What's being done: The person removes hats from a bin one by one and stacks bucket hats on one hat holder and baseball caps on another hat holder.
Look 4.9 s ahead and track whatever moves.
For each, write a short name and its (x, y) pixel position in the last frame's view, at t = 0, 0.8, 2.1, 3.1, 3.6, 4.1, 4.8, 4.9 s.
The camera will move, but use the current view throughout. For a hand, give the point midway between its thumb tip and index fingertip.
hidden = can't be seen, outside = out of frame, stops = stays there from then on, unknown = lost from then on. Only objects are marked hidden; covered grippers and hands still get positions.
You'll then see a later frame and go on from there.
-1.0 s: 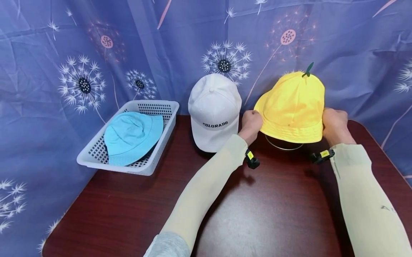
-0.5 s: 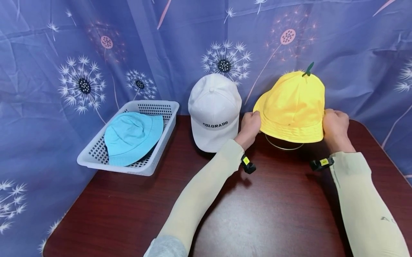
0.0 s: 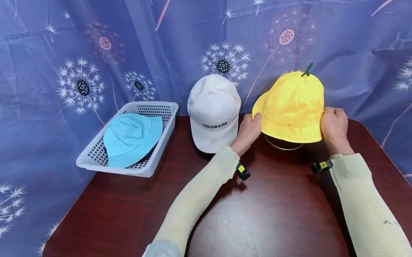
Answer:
left hand: (261, 117) (257, 117) (236, 118) (194, 108) (168, 99) (140, 93) (120, 98) (117, 100)
right hand: (329, 112) (327, 106) (277, 114) (239, 124) (222, 131) (206, 142) (191, 150) (188, 151)

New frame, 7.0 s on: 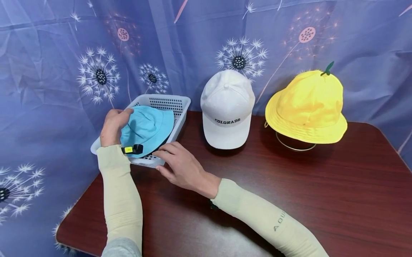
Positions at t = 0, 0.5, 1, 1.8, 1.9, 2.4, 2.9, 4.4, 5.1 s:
light blue bucket hat: (145, 129) (147, 128) (148, 128) (149, 126) (149, 125) (148, 121) (147, 114) (153, 108) (159, 107)
left hand: (127, 113) (124, 112) (135, 115) (139, 108) (140, 106) (139, 98) (132, 89) (135, 83) (145, 82)
right hand: (157, 161) (156, 162) (155, 161) (155, 160) (155, 160) (155, 161) (155, 160) (166, 159) (186, 149)

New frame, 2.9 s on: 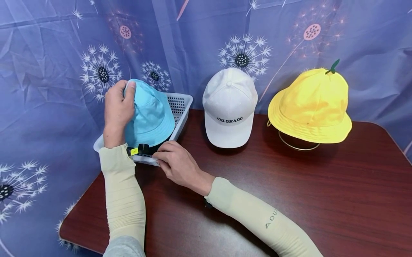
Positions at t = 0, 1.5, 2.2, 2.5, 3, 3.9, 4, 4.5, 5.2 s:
light blue bucket hat: (148, 114) (156, 108) (163, 108) (168, 112) (179, 119) (190, 126) (191, 126) (200, 118) (227, 125)
left hand: (134, 87) (137, 81) (147, 81) (153, 82) (167, 85) (178, 89) (176, 89) (182, 96) (222, 110)
right hand: (157, 159) (168, 157) (187, 147) (199, 145) (212, 139) (223, 135) (223, 134) (228, 133) (235, 135)

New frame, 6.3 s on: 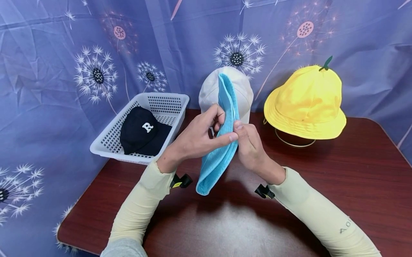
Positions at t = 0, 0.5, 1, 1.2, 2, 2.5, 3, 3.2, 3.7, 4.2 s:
light blue bucket hat: (222, 131) (219, 133) (220, 134) (221, 128) (221, 115) (221, 107) (223, 107) (224, 107) (223, 99) (214, 97)
left hand: (229, 130) (227, 129) (220, 123) (213, 119) (191, 106) (176, 97) (169, 91) (169, 90) (170, 83) (167, 81)
right hand: (240, 135) (233, 135) (231, 134) (235, 131) (257, 119) (269, 106) (282, 99) (287, 98) (279, 96) (267, 106)

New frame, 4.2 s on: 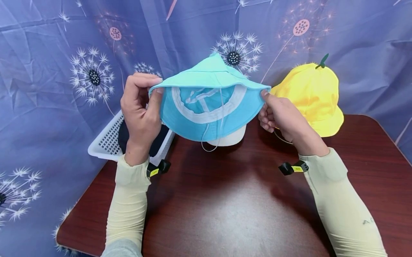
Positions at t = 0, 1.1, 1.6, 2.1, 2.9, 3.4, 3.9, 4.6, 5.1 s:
light blue bucket hat: (210, 97) (235, 112) (242, 117) (247, 108) (248, 95) (248, 97) (255, 94) (274, 86) (294, 81)
left hand: (163, 82) (220, 141) (222, 147) (212, 128) (205, 115) (202, 99) (209, 96) (230, 84) (249, 76)

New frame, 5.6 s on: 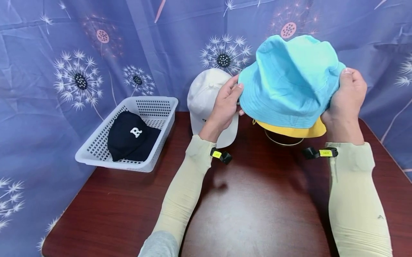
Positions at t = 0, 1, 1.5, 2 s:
light blue bucket hat: (292, 83) (304, 83) (308, 83) (303, 89)
left hand: (246, 76) (261, 88) (267, 90) (265, 95)

